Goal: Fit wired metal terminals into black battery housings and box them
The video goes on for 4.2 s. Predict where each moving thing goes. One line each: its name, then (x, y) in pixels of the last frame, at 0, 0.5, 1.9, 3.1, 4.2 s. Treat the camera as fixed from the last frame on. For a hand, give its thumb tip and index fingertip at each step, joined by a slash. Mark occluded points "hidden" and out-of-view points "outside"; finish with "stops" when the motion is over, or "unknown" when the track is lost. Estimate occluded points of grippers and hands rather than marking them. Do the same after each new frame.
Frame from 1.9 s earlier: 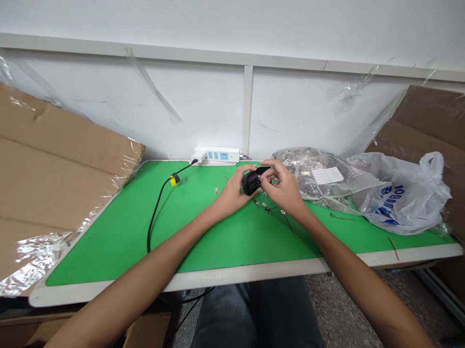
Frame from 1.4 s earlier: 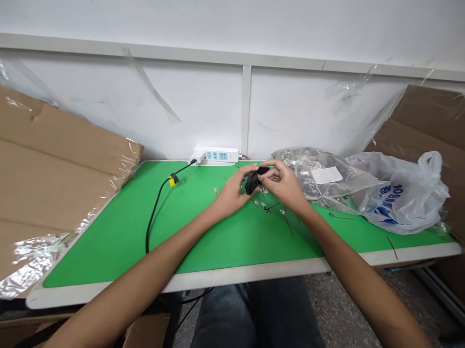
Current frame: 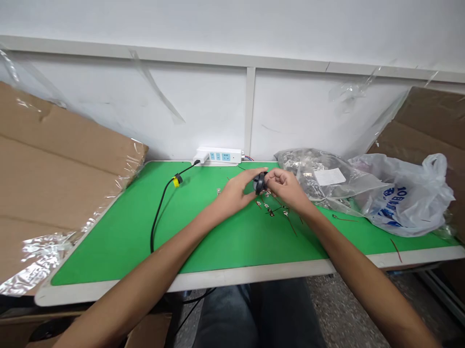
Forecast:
left hand: (259, 191)/(267, 170) (260, 187)/(258, 165) (267, 195)/(263, 171) (261, 195)/(254, 175) (261, 194)/(253, 174)

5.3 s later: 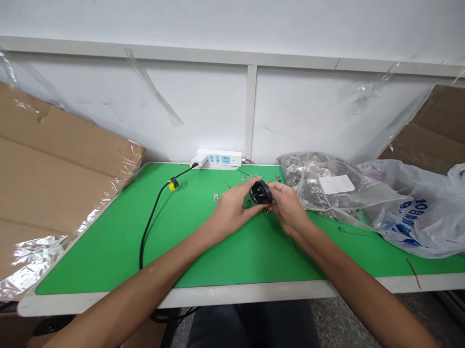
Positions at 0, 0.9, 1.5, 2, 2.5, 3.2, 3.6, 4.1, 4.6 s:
black battery housing: (261, 192) (262, 192) (257, 197) (255, 190) (256, 192) (258, 194) (259, 196) (253, 187) (248, 190)
metal terminal with red wire: (270, 185) (270, 185) (268, 185) (268, 183) (268, 184) (267, 186) (268, 188) (262, 187) (257, 187)
left hand: (263, 205)/(262, 179) (264, 205)/(264, 181) (268, 209)/(263, 186) (267, 203)/(258, 180) (267, 205)/(258, 182) (263, 206)/(265, 176) (264, 208)/(266, 176) (252, 192)/(251, 165) (253, 189)/(252, 175)
right hand: (262, 187)/(263, 192) (266, 186)/(268, 193) (266, 189)/(266, 193) (267, 182)/(266, 187) (265, 184)/(263, 188) (263, 187)/(265, 194) (261, 192)/(265, 197) (267, 180)/(265, 185) (270, 185)/(264, 174)

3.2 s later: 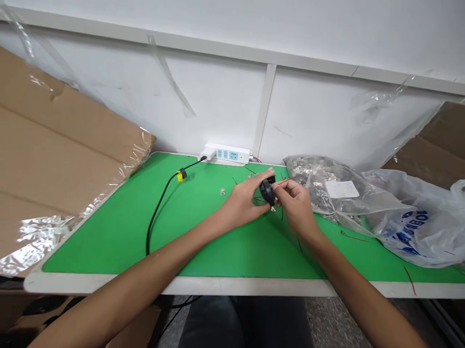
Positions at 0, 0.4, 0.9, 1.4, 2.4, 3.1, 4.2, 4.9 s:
black battery housing: (267, 190) (267, 193) (262, 184) (258, 186) (265, 198) (268, 195) (261, 192) (259, 192)
metal terminal with red wire: (278, 184) (277, 186) (272, 184) (266, 183) (272, 190) (275, 187) (268, 186) hidden
left hand: (271, 203)/(276, 173) (271, 205)/(276, 174) (261, 188)/(262, 163) (264, 185)/(262, 172) (273, 199)/(273, 187) (268, 188)/(279, 185) (267, 185)/(269, 178) (264, 186)/(271, 183)
right hand: (273, 184)/(274, 191) (270, 189)/(274, 195) (278, 178)/(274, 183) (280, 182)/(275, 172) (270, 194)/(275, 193) (275, 190)/(272, 178) (276, 191)/(273, 182) (276, 194)/(271, 184)

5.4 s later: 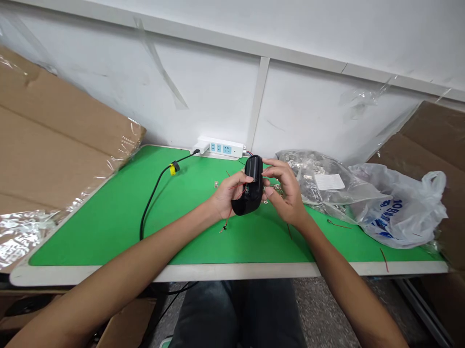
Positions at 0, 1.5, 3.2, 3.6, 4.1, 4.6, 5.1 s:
black battery housing: (250, 186) (262, 185) (277, 192) (264, 185) (273, 179) (273, 180) (274, 184)
left hand: (253, 180)/(263, 178) (266, 195)/(268, 178) (262, 196)/(281, 176) (264, 187)/(270, 165) (268, 181)/(268, 178) (270, 183)/(267, 180) (270, 184)/(268, 183)
right hand: (268, 188)/(263, 177) (277, 176)/(255, 171) (285, 176)/(268, 167) (286, 170)/(262, 164) (285, 167)/(282, 153) (288, 172)/(283, 158) (288, 179)/(284, 163)

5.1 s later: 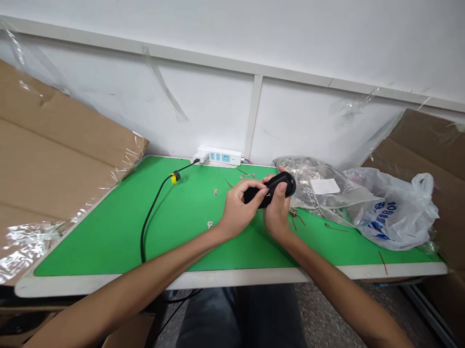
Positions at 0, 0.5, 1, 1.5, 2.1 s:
black battery housing: (271, 189) (274, 192) (271, 192) (269, 185) (249, 168)
left hand: (267, 190)/(265, 189) (269, 192)/(264, 174) (256, 193)/(270, 183) (258, 176)/(260, 183) (252, 175)/(247, 173)
right hand: (283, 185)/(280, 170) (293, 185)/(266, 168) (290, 215)/(283, 162) (266, 209)/(279, 161) (264, 205)/(260, 202)

